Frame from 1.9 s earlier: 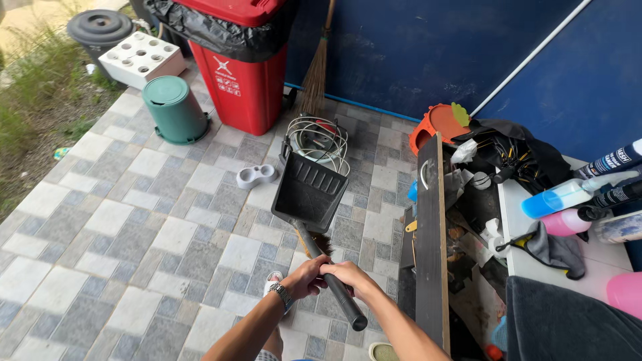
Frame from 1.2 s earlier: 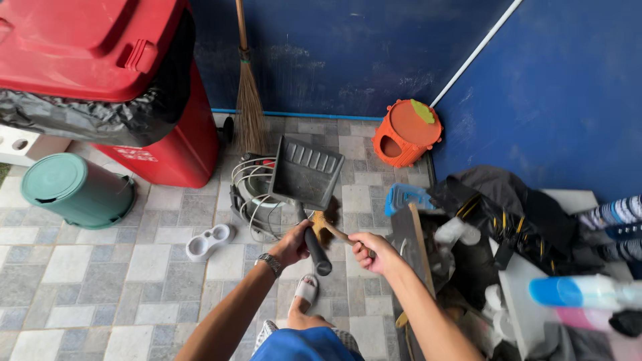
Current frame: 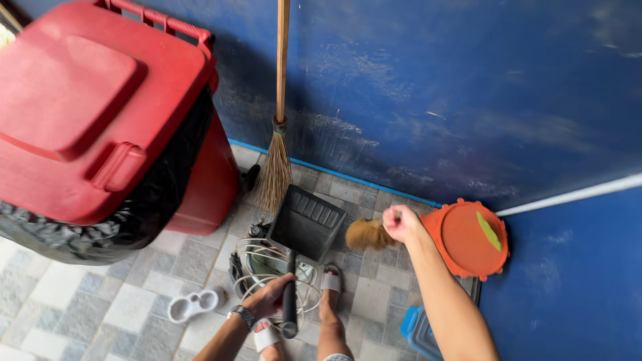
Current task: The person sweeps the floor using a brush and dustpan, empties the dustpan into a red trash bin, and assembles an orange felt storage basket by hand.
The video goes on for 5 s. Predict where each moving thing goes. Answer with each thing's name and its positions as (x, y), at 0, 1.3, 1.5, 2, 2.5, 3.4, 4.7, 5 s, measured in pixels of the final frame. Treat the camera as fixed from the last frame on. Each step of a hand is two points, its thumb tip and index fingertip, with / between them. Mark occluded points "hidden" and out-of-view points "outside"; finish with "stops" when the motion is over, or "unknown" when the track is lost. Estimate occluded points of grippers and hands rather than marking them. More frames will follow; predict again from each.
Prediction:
black long-handled dustpan: (306, 226) (315, 193) (314, 193) (308, 201) (279, 265) (211, 252) outside outside
short soft-bristled broom: (371, 234) (345, 183) stops
red trash bin lid: (85, 105) (85, 105) (85, 105) (85, 105) (85, 105) (85, 105) (88, 95) (34, 46)
left hand: (292, 277)/(288, 291) (315, 242)/(318, 251) (317, 241)/(319, 252) (328, 252)/(333, 264) (247, 333)/(254, 334) (86, 294)/(89, 284) outside outside
right hand: (388, 206)/(392, 210) (385, 127)/(371, 132) (367, 136)/(360, 142) (337, 258)/(333, 278) (292, 320)/(282, 332) (211, 313)/(198, 323) outside outside

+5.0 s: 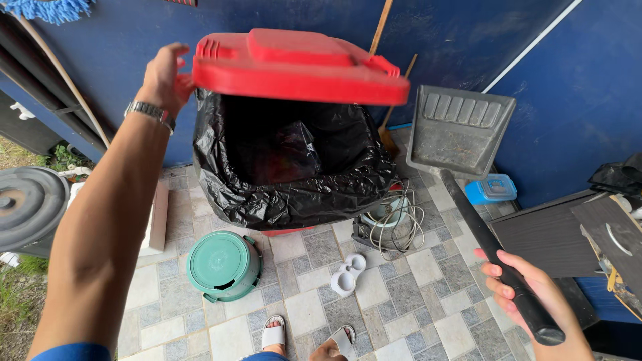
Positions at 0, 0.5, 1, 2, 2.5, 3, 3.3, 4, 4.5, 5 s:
black long-handled dustpan: (458, 135) (361, 113) (302, 129) (300, 131) (298, 122) (293, 141) (298, 125) (295, 125) (372, 114) (505, 181)
red trash bin lid: (296, 68) (305, 22) (306, 34) (308, 46) (308, 49) (305, 51) (306, 51) (301, 53) (296, 24) (297, 72)
left hand: (186, 48)/(187, 59) (225, 27)/(168, 4) (231, 45)/(171, 28) (236, 68)/(183, 49) (236, 72)/(185, 51) (234, 72)/(187, 51) (233, 73)/(186, 51) (231, 72)/(184, 52) (224, 27)/(174, 17) (213, 86)/(190, 76)
right hand: (501, 257)/(475, 258) (410, 241)/(396, 241) (333, 239)/(342, 221) (340, 241)/(346, 209) (342, 240)/(347, 209) (346, 244)/(348, 212) (348, 245)/(352, 213) (361, 256)/(369, 226) (480, 297)/(451, 277) (557, 350)/(520, 325)

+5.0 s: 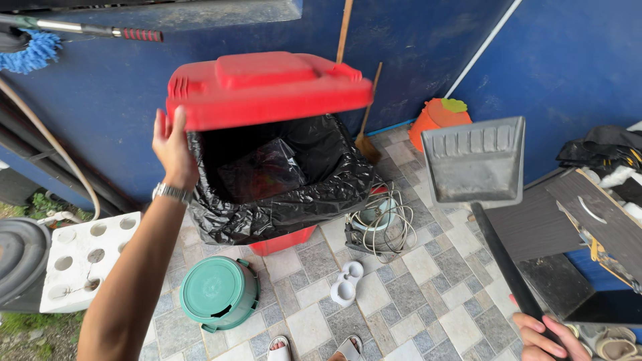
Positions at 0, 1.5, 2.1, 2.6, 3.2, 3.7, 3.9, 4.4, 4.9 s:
black long-handled dustpan: (473, 165) (463, 219) (465, 175) (447, 140) (433, 128) (399, 129) (395, 132) (390, 128) (371, 135)
short soft-bristled broom: (363, 138) (363, 138) (363, 138) (363, 138) (363, 138) (363, 138) (363, 138) (371, 131) (372, 127)
red trash bin lid: (269, 90) (239, 130) (239, 130) (239, 130) hidden hidden hidden hidden hidden
left hand: (184, 112)/(162, 106) (426, 205)/(414, 192) (468, 170)/(460, 165) (462, 130)/(453, 126) (418, 109)/(408, 109) (373, 107)/(360, 105) (368, 106)/(354, 104) (378, 98)/(375, 99) (395, 88)/(393, 87)
right hand: (545, 318)/(509, 300) (553, 285)/(548, 290) (534, 198)/(533, 204) (492, 129)/(490, 132) (463, 105)/(464, 107) (421, 108)/(419, 110) (413, 108)/(409, 109) (406, 103)/(402, 106) (385, 109)/(381, 111)

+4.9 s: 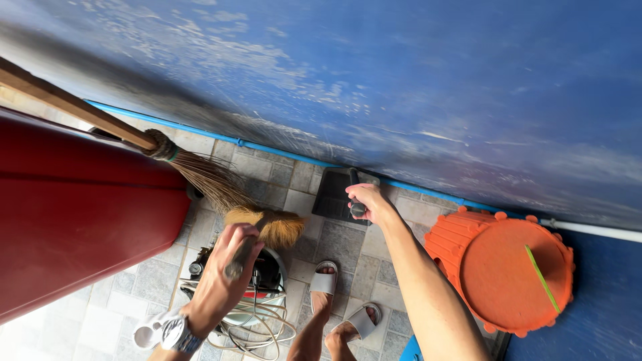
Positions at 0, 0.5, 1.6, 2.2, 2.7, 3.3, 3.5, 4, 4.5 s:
black long-handled dustpan: (339, 195) (326, 202) hidden (308, 200) stops
short soft-bristled broom: (263, 225) (282, 223) (336, 194) stops
orange felt basket: (504, 271) (504, 271) (504, 271) (504, 271) (494, 277) (486, 297) (493, 315) outside outside
green felt leaf: (542, 279) (542, 279) (542, 279) (542, 279) (539, 281) (528, 330) (535, 345) outside outside
left hand: (257, 244)/(256, 236) (276, 242)/(273, 231) (348, 166)/(336, 157) (334, 180)/(315, 164) (354, 223)/(345, 203) (389, 268)/(386, 243) (402, 280)/(406, 255) (470, 352)/(479, 333) outside
right hand: (351, 196)/(347, 190) (332, 174)/(336, 176) (475, 270)/(465, 269) (537, 286)/(513, 281) (537, 297)/(527, 296) (519, 338)/(505, 338) (528, 352)/(511, 350) outside outside

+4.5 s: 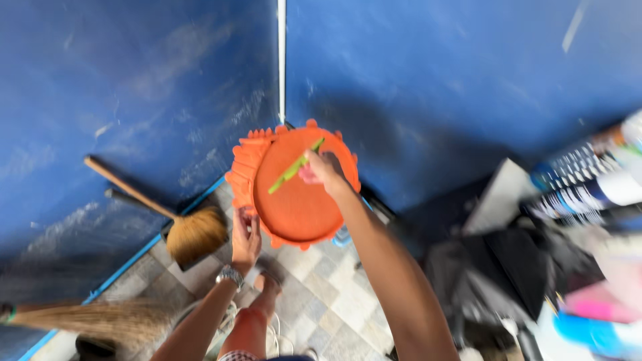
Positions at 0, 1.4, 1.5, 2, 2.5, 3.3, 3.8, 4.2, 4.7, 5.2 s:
orange felt basket: (294, 186) outside outside outside outside outside outside outside stops
green felt leaf: (296, 166) outside outside outside outside outside outside outside outside outside
left hand: (256, 216)/(250, 208) outside outside outside outside outside outside outside outside outside
right hand: (306, 154)/(307, 162) outside outside outside outside outside outside outside outside outside

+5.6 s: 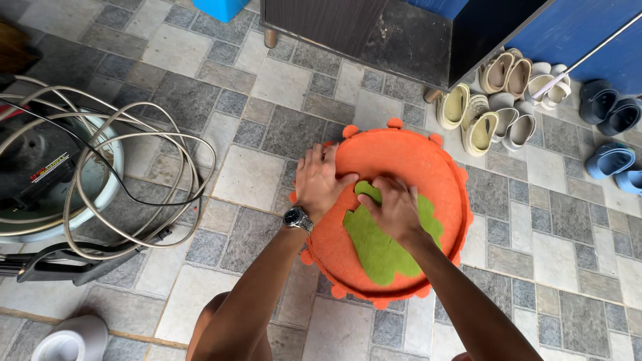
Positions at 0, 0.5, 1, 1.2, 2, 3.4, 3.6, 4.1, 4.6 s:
orange felt basket: (383, 213) (403, 217) (414, 229) (414, 238) (423, 234) (395, 244) (391, 239) (356, 200) (346, 167)
green felt leaf: (391, 234) (421, 238) (442, 234) (450, 236) (453, 223) (497, 281) (488, 268) (471, 250) (434, 248)
left hand: (353, 177)/(333, 144) (373, 200)/(342, 156) (374, 208)/(356, 167) (376, 224)/(369, 189) (374, 219)/(379, 200) (341, 191)/(328, 157) (335, 189)/(329, 158) (285, 156)/(291, 144) (274, 156)/(279, 150)
right hand: (360, 197)/(373, 189) (381, 202)/(395, 181) (387, 231)/(386, 205) (388, 241)/(386, 220) (399, 240)/(398, 215) (505, 287)/(507, 281) (493, 278)/(498, 270) (474, 262)/(477, 255) (421, 278)/(418, 256)

